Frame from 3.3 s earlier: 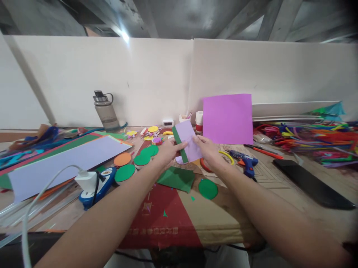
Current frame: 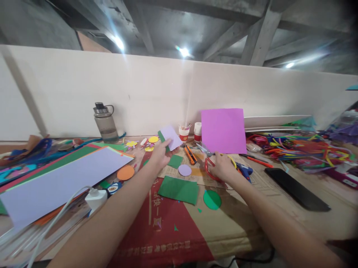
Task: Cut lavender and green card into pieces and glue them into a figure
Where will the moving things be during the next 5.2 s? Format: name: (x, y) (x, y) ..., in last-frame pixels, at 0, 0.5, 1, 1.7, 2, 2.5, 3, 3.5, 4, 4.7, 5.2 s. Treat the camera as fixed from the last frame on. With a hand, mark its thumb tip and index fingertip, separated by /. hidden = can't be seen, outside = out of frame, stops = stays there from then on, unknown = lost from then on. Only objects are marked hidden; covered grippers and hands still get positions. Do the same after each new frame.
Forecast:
lavender and green card stack: (170, 138) (185, 149) (193, 149) (181, 144) (184, 144) (183, 144) (169, 136) (168, 139) (173, 140) (180, 143) (177, 142)
red and yellow handled scissors: (211, 160) (202, 146) (204, 147) (207, 148) (209, 146) (208, 149) (208, 153) (208, 149) (212, 146) (207, 149) (203, 154)
left hand: (172, 139)/(171, 136) (191, 153)/(186, 149) (193, 156)/(191, 154) (185, 152)/(181, 147) (188, 156)/(184, 148) (180, 145)/(182, 146) (173, 143)/(170, 140) (170, 142)/(167, 141) (175, 144)/(172, 141) (182, 147)/(179, 144) (179, 146)/(176, 144)
right hand: (211, 164)/(214, 156) (193, 145)/(195, 144) unknown

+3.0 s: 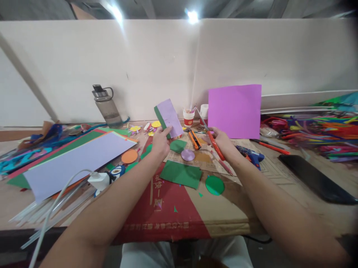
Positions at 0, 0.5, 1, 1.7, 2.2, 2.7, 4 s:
lavender and green card stack: (168, 119) (168, 123) (173, 124) (181, 127) (178, 126) (182, 130) (185, 133)
red and yellow handled scissors: (211, 138) (212, 133) (216, 131) (210, 134) (205, 139) (206, 146) (203, 148)
left hand: (173, 126)/(170, 124) (170, 126)/(167, 125) (176, 128)/(172, 125) (183, 131)/(180, 128) (180, 130)/(177, 128) (182, 134)/(180, 131) (185, 137)/(183, 137)
right hand: (200, 137)/(203, 130) (202, 134)/(206, 130) (206, 128)/(207, 129) (199, 132)/(199, 134) (196, 140)/(197, 139) (196, 147)/(196, 147) (194, 149)/(198, 152)

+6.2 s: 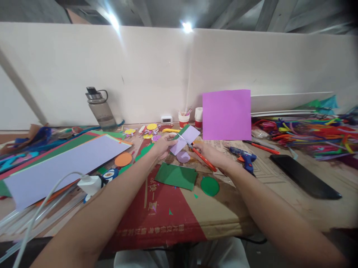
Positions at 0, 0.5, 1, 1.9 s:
lavender and green card stack: (184, 139) (178, 143) (179, 141) (184, 107)
red and yellow handled scissors: (195, 150) (197, 149) (202, 137) (208, 134)
left hand: (181, 142)/(178, 137) (180, 138)/(176, 134) (183, 139)/(176, 132) (190, 110)/(184, 110)
right hand: (189, 155)/(192, 155) (189, 152)/(193, 156) (191, 138)/(193, 136) (198, 132)/(202, 125)

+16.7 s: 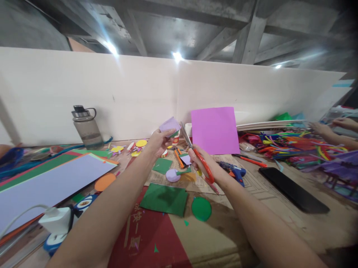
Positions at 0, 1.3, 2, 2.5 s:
lavender and green card stack: (170, 126) (179, 132) (174, 135) (179, 134)
left hand: (178, 131)/(173, 131) (189, 138)/(185, 136) (182, 136)/(180, 135) (187, 132)/(183, 132)

